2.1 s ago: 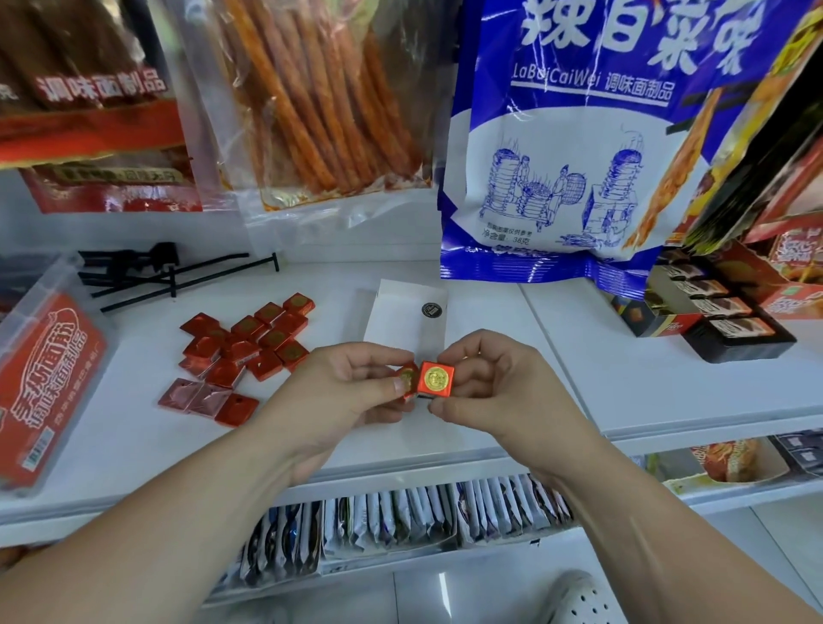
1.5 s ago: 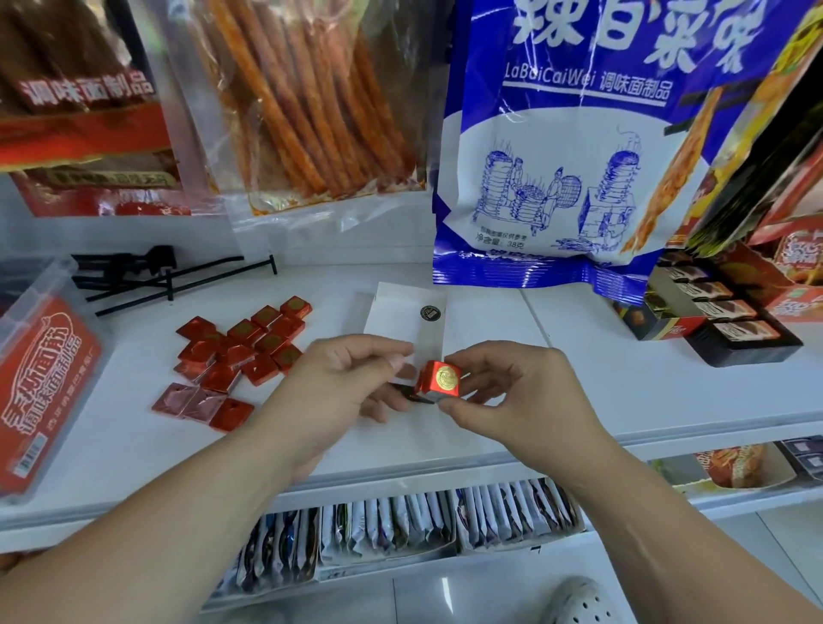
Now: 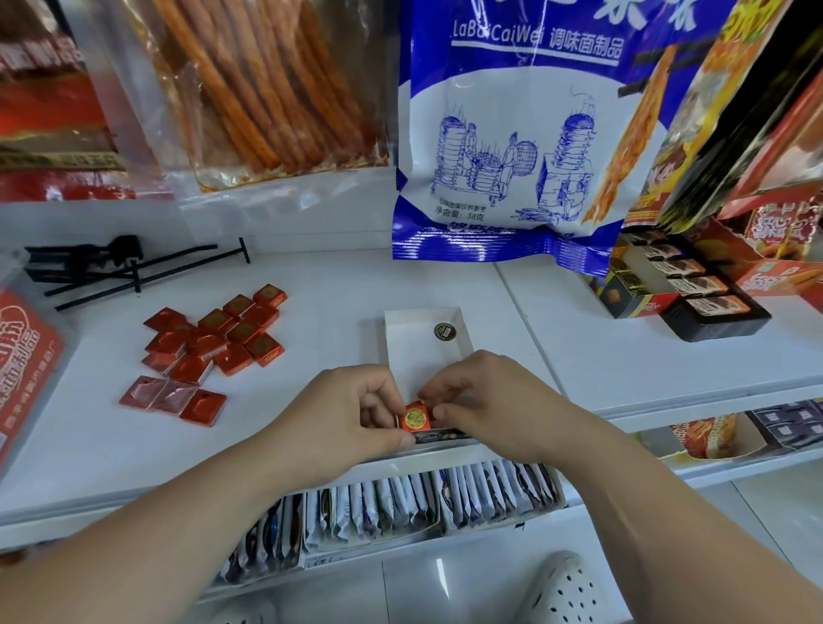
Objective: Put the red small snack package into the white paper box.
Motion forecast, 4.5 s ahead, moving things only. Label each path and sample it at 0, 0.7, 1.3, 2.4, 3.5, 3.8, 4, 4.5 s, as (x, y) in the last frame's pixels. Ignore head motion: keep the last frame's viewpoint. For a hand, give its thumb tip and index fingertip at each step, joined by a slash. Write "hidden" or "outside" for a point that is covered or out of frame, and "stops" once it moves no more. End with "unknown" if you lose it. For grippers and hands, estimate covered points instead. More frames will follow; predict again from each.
small red square snack package: (415, 417) (412, 397) stops
small red square snack package: (203, 408) (203, 408) (198, 407) (259, 422) (296, 416) (394, 397) (436, 386) (454, 401)
small red square snack package: (265, 349) (265, 349) (265, 349) (302, 429) (384, 404) (432, 380) (458, 380) (457, 383)
left hand: (415, 440)/(406, 415) (404, 408)/(403, 364) (206, 429)/(219, 388) (264, 396)/(284, 397) (311, 428)/(305, 413) (406, 423)/(414, 330) (456, 413)/(466, 309) (460, 428)/(466, 346)
right hand: (432, 405)/(416, 395) (432, 355)/(421, 342) (285, 407)/(274, 368) (323, 437)/(328, 438) (381, 425)/(389, 395) (425, 400)/(433, 384) (456, 400)/(453, 371) (457, 403)/(448, 377)

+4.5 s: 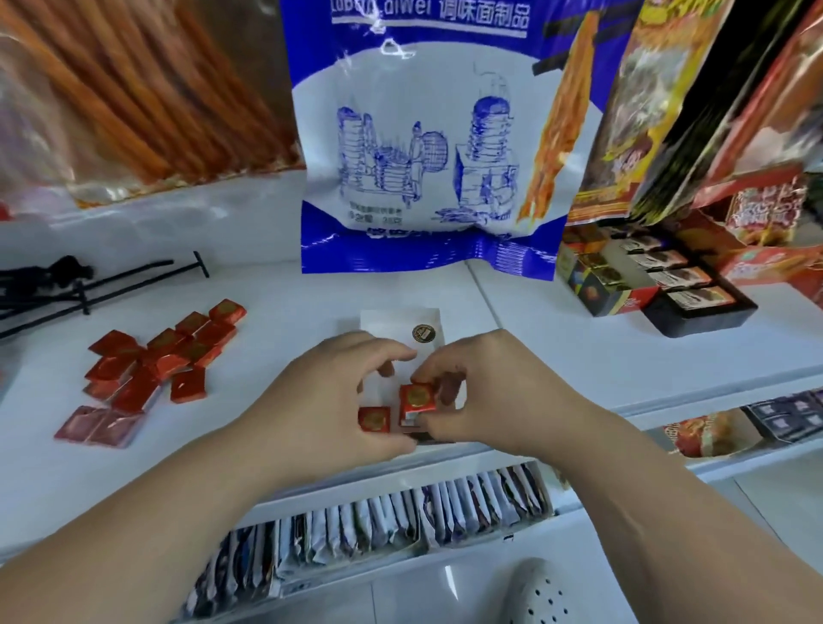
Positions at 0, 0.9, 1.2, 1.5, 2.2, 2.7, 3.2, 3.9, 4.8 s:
small red square snack package: (418, 398) (413, 414) (406, 415) (410, 397) stops
small red square snack package: hidden hidden hidden hidden hidden (189, 377) (223, 422) (225, 457) (243, 448)
small red square snack package: (188, 385) (188, 385) (188, 385) (188, 385) (184, 374) (279, 443) (284, 460) (281, 450) (297, 457)
left hand: (420, 448)/(426, 358) (380, 446)/(371, 399) (370, 450)/(371, 397) (366, 435)/(368, 360) (167, 420)/(148, 399) (167, 398)/(184, 382) (221, 403)/(237, 391) (216, 472)/(250, 432) (252, 469)/(252, 444)
right hand: (417, 420)/(409, 392) (426, 468)/(409, 381) (421, 440)/(403, 396) (404, 410)/(406, 346) (161, 459)/(152, 377) (253, 465)/(247, 452) (261, 490)/(262, 471) (258, 465)/(262, 422) (282, 466)/(293, 445)

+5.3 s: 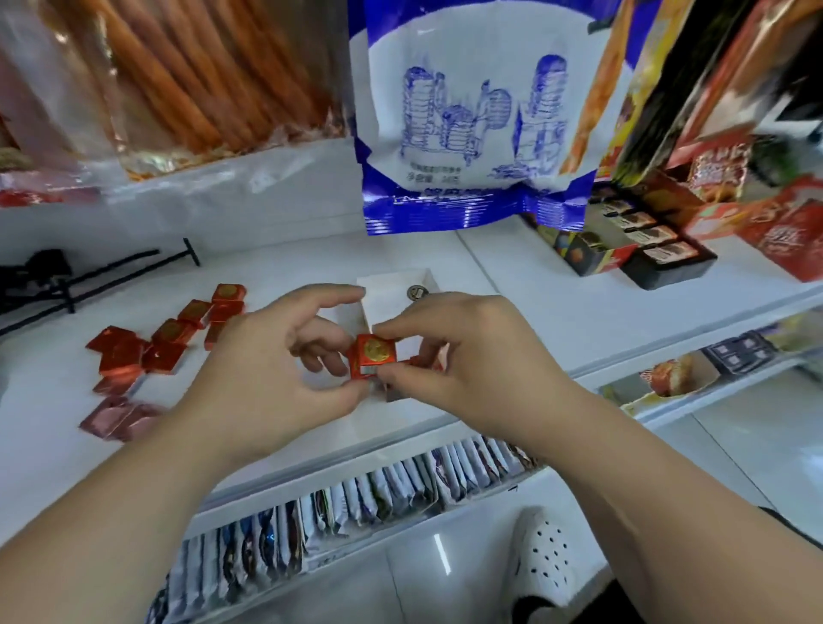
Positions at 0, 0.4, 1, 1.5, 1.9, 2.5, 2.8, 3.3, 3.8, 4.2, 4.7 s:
white paper box: (403, 322) (403, 322) (403, 322) (421, 329) (419, 329) (423, 332) (427, 325) (420, 321) stops
small red square snack package: (358, 364) (457, 343) (458, 354) (463, 358) (456, 362) hidden hidden hidden hidden hidden hidden
small red square snack package: (374, 350) (460, 326) (460, 336) (463, 342) (456, 345) (459, 366) (464, 359) stops
small red square snack package: hidden hidden hidden hidden hidden hidden hidden hidden (121, 363) (173, 330) (321, 362)
small red square snack package: (238, 353) (238, 353) (238, 353) (238, 353) (238, 353) (238, 353) (238, 353) (238, 353) (232, 359) (286, 360) (376, 360)
left hand: (373, 388)/(372, 298) (471, 358)/(453, 276) (420, 390)/(401, 346) (420, 391)/(397, 368) (421, 390)/(397, 369) (416, 390)/(417, 341) (434, 388)/(417, 327) (240, 355)/(229, 327) (132, 376)/(136, 340) (157, 316)/(177, 302) (316, 358)/(318, 340)
right hand: (379, 371)/(372, 333) (460, 351)/(457, 312) (459, 361)/(454, 330) (460, 364)/(460, 335) (457, 362)/(450, 335) (462, 387)/(431, 325) (441, 386)/(427, 317) (379, 391)/(368, 305) (226, 400)/(208, 354) (284, 371)/(269, 370) (367, 376)/(356, 340)

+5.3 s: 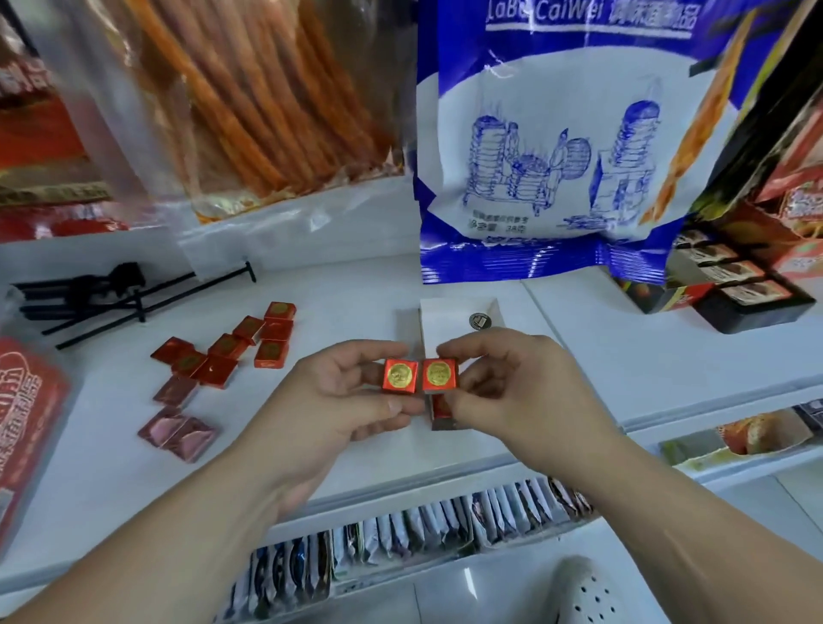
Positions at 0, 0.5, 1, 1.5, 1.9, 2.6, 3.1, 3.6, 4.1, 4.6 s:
small red square snack package: (400, 376) (426, 366) (430, 383) (435, 398) (449, 376) (446, 373) (467, 381) (459, 380) hidden hidden
small red square snack package: (440, 374) (464, 368) (474, 375) (457, 392) (472, 373) (468, 369) (484, 364) (462, 363) (451, 382) (451, 382)
left hand: (401, 411)/(409, 356) (412, 382)/(431, 344) (417, 392)/(426, 354) (432, 384)/(439, 382) (449, 405)/(460, 368) (448, 396)/(453, 365) (465, 405)/(456, 351) (454, 425)/(436, 346) (447, 436)/(439, 350) (442, 425)/(436, 347)
right hand: (445, 399)/(437, 356) (468, 390)/(465, 352) (483, 397)/(469, 356) (463, 414)/(452, 369) (475, 395)/(468, 364) (468, 386)/(466, 363) (480, 391)/(480, 360) (462, 381)/(457, 358) (477, 357)/(457, 349) (473, 351)/(448, 328)

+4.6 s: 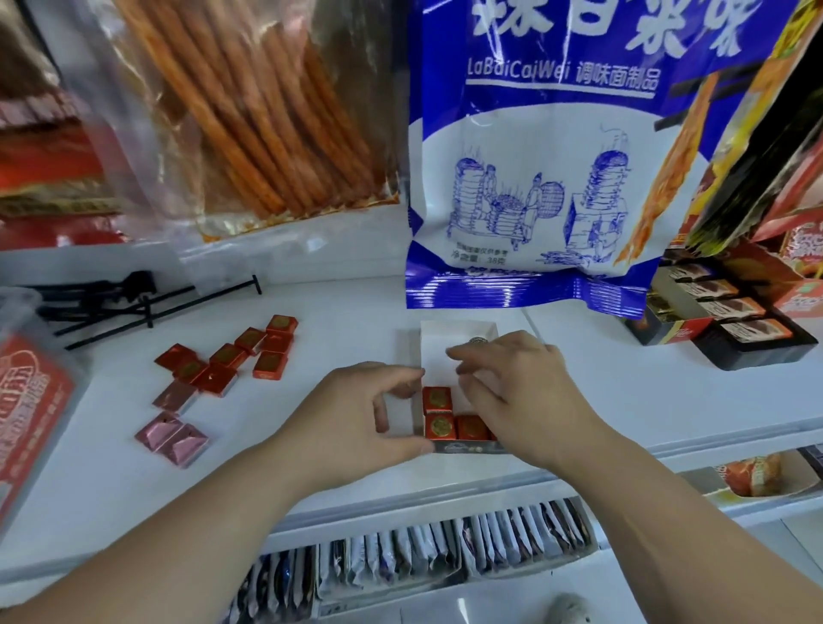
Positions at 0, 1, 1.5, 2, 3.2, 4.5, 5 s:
white paper box: (463, 385) (452, 390) (460, 384) (472, 368) (472, 368) (472, 368) (478, 377)
small red square snack package: (215, 378) (210, 404) (290, 438) (288, 479) (280, 472) (517, 411) (531, 405)
small red square snack package: (270, 364) (267, 397) (338, 467) (349, 480) (357, 473) (518, 392) (531, 386)
left hand: (431, 445)/(430, 367) (240, 405)/(241, 382) (301, 425)/(327, 394) (310, 445)/(319, 442) (321, 499)/(305, 443) (516, 435)/(494, 365) (484, 456)/(460, 404)
right hand: (466, 373)/(443, 349) (268, 435)/(271, 395) (336, 497)/(340, 444) (351, 512)/(345, 446) (356, 496)/(350, 454) (516, 419)/(510, 379) (528, 407)/(523, 368)

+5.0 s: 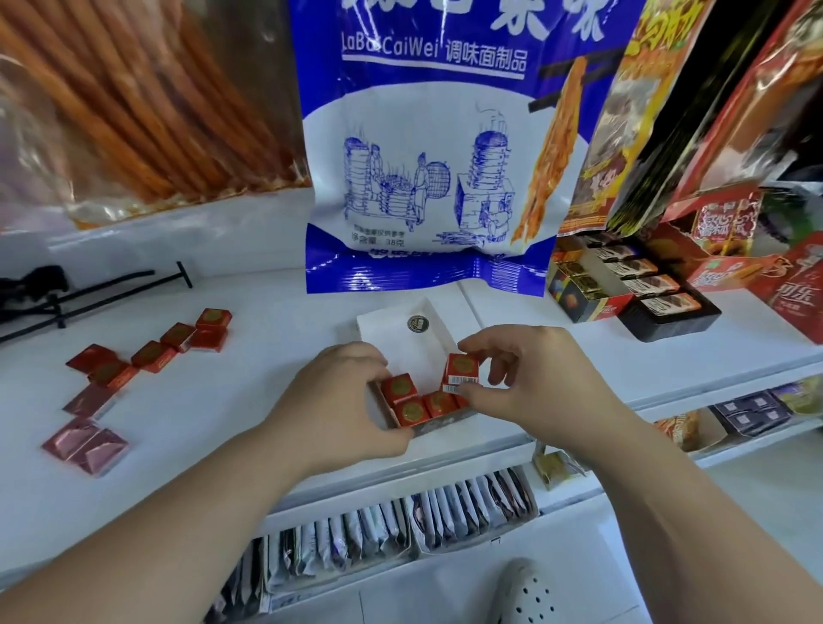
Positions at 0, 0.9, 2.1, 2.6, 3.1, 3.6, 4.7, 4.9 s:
white paper box: (417, 362) (417, 398) stops
small red square snack package: (462, 367) (422, 411) (411, 406) (411, 406) hidden hidden hidden hidden
small red square snack package: hidden hidden hidden hidden (219, 364) (375, 370) (423, 370) (425, 382)
small red square snack package: (208, 338) (208, 338) (205, 337) (257, 388) (324, 380) (410, 373) (458, 367) (451, 364)
left hand: (419, 437)/(399, 389) (392, 474)/(395, 376) (95, 378)/(104, 347) (96, 382)/(116, 354) (198, 355)/(227, 324) (358, 375)/(389, 352) (409, 373)/(432, 346) (425, 387)/(438, 346)
right hand: (460, 387)/(456, 349) (432, 464)/(415, 379) (190, 384)/(194, 327) (232, 399)/(230, 361) (310, 415)/(302, 363) (410, 400)/(408, 351) (461, 393)/(461, 348) (451, 390)/(454, 350)

